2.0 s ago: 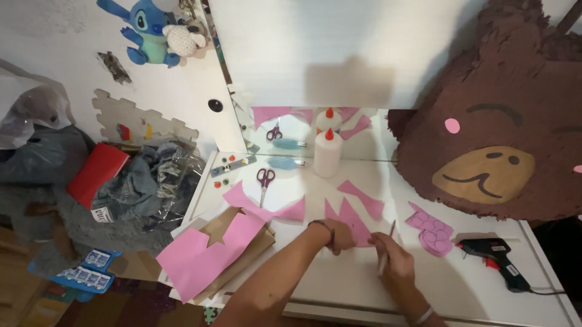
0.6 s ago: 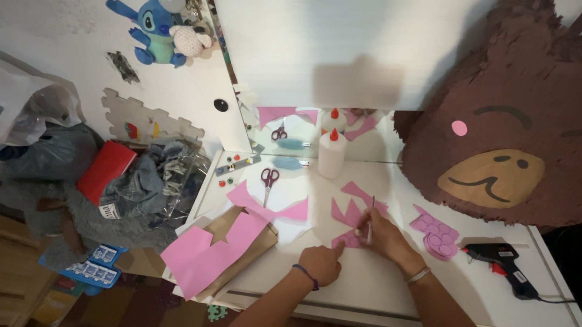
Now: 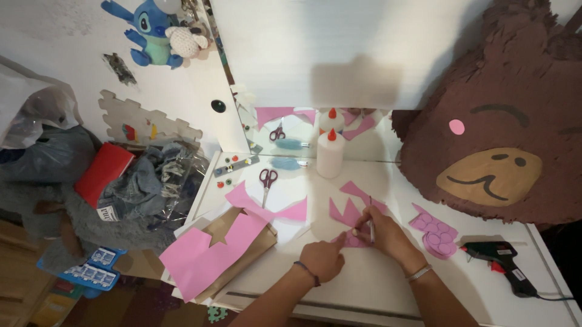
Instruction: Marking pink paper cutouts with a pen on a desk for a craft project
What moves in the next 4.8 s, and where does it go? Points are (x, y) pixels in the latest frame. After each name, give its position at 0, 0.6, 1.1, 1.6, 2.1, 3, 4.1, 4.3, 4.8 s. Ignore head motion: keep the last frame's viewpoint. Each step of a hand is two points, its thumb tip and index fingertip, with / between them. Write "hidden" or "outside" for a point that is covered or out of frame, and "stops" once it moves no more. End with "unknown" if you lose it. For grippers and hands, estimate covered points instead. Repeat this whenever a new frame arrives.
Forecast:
pen: (371, 221) (366, 222) (367, 221) (368, 221) (375, 211) (368, 208) (372, 226) (371, 229) (373, 247)
left hand: (339, 256)/(344, 233) (348, 253)/(348, 246) (343, 253)/(353, 230) (336, 255)/(354, 229) (346, 256)/(358, 229) (349, 256)/(358, 226) (347, 250)/(354, 240) (350, 244)/(351, 244) (335, 246)/(352, 243)
right hand: (354, 235)/(361, 225) (361, 240)/(358, 226) (357, 241)/(359, 225) (364, 238)/(360, 226) (364, 213)/(365, 223) (357, 213)/(359, 225) (362, 231)/(358, 232) (358, 236)/(364, 242) (361, 247)/(357, 237)

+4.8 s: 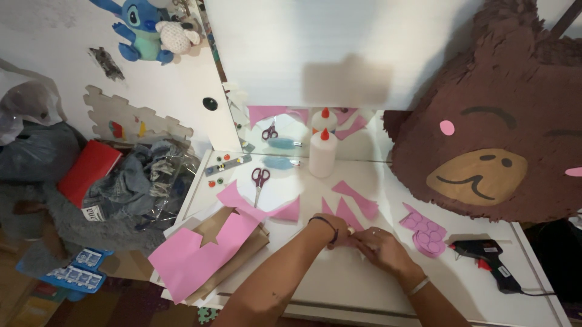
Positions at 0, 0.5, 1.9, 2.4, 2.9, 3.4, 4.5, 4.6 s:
pen: (366, 243) (365, 236) (342, 215) (340, 215) (346, 208) (351, 220) (371, 235) (373, 236)
left hand: (329, 243)/(345, 240) (328, 244)/(333, 247) (385, 272)/(360, 250) (385, 273)/(363, 256) (374, 281)/(375, 263) (387, 273)/(360, 243) (371, 271)/(341, 232) (371, 271)/(340, 233)
right hand: (354, 243)/(350, 234) (366, 236)/(354, 229) (340, 227)/(346, 231) (338, 226)/(351, 229) (341, 217)/(350, 225) (353, 216)/(350, 225) (362, 225)/(360, 235) (361, 233)/(359, 234)

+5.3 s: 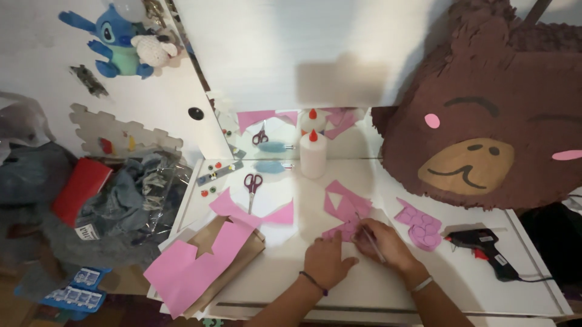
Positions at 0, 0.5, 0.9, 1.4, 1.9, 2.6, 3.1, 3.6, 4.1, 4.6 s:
pen: (372, 242) (369, 238) (370, 238) (369, 232) (372, 240) (370, 241) (371, 241) (380, 218) (368, 214) (360, 212)
left hand: (357, 260)/(339, 235) (354, 261)/(346, 242) (351, 259)/(344, 243) (351, 260)/(346, 239) (351, 261)/(343, 245) (351, 260)/(344, 244) (350, 260)/(347, 240) (351, 258)/(353, 242) stops
right hand: (359, 238)/(355, 231) (350, 241)/(354, 232) (352, 239)/(355, 232) (355, 236)/(358, 229) (354, 240)/(355, 231) (352, 242)/(355, 233) (352, 241)/(355, 233) (381, 216)/(369, 223) (357, 221)/(356, 229) (350, 220)/(354, 232)

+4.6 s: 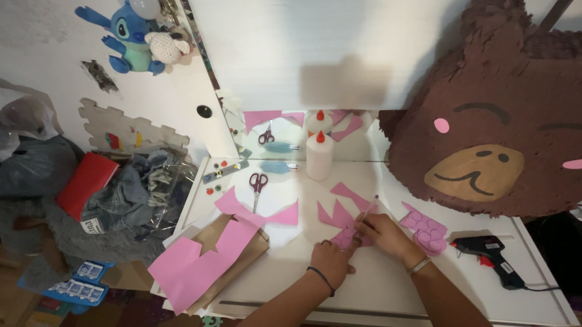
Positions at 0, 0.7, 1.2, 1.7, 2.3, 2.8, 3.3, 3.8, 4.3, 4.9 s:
pen: (366, 214) (382, 228) (381, 239) (386, 245) (363, 219) (359, 217) (349, 218) (369, 247) (376, 246) (380, 260)
left hand: (355, 268)/(357, 240) (355, 267)/(356, 241) (349, 261)/(357, 240) (339, 262)/(359, 240) (344, 289)/(357, 236) (343, 265)/(356, 238) (344, 276)/(355, 240) (341, 277)/(355, 242) (346, 242)/(357, 243) (360, 244)/(349, 248)
right hand: (355, 223)/(358, 234) (368, 232)/(363, 235) (366, 242)/(368, 250) (369, 242)/(364, 244) (353, 227)/(356, 241) (351, 227)/(354, 239) (346, 233)/(356, 240) (367, 240)/(358, 234) (370, 248)/(361, 239) (366, 255)/(369, 253)

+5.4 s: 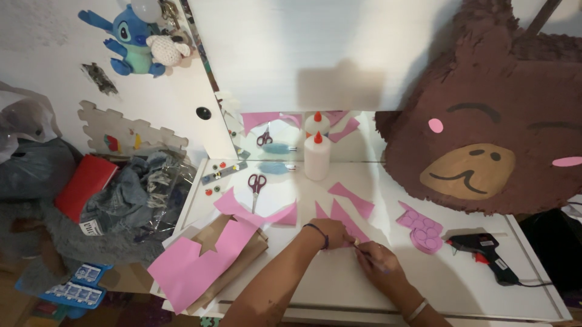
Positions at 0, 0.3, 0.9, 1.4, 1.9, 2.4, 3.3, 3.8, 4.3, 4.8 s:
pen: (370, 258) (365, 260) (364, 263) (367, 263) (371, 261) (373, 259) (369, 232) (374, 229) (384, 231) (377, 233)
left hand: (357, 242)/(346, 244) (361, 242)/(345, 243) (360, 240)/(341, 246) (358, 242)/(338, 249) (361, 241)/(340, 248) (361, 241)/(341, 248) (339, 244)/(342, 228) (334, 244)/(339, 231) stops
right hand: (359, 252)/(360, 249) (359, 253)/(359, 252) (357, 256)/(357, 255) (359, 255)/(364, 263) (362, 254)/(362, 254) (365, 252)/(367, 256) (356, 244)/(360, 232) (363, 249)/(365, 230) (373, 247)/(372, 227) (359, 245)/(363, 230)

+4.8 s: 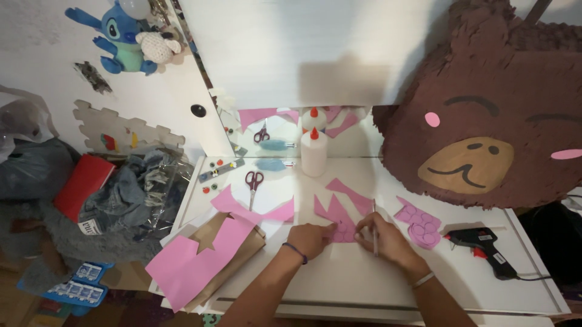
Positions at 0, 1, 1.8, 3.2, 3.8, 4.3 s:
pen: (375, 228) (367, 223) stops
small round cream button: (357, 236) (352, 233) (351, 232) (344, 227) stops
left hand: (330, 239)/(337, 228) (330, 243)/(336, 233) (329, 243)/(336, 237) (341, 239)/(331, 210) (340, 239)/(334, 214) (339, 243)/(333, 217)
right hand: (356, 240)/(361, 225) (351, 242)/(356, 222) (350, 238)/(354, 220) (355, 207)/(347, 221) (363, 203)/(355, 217) (355, 214)/(353, 222)

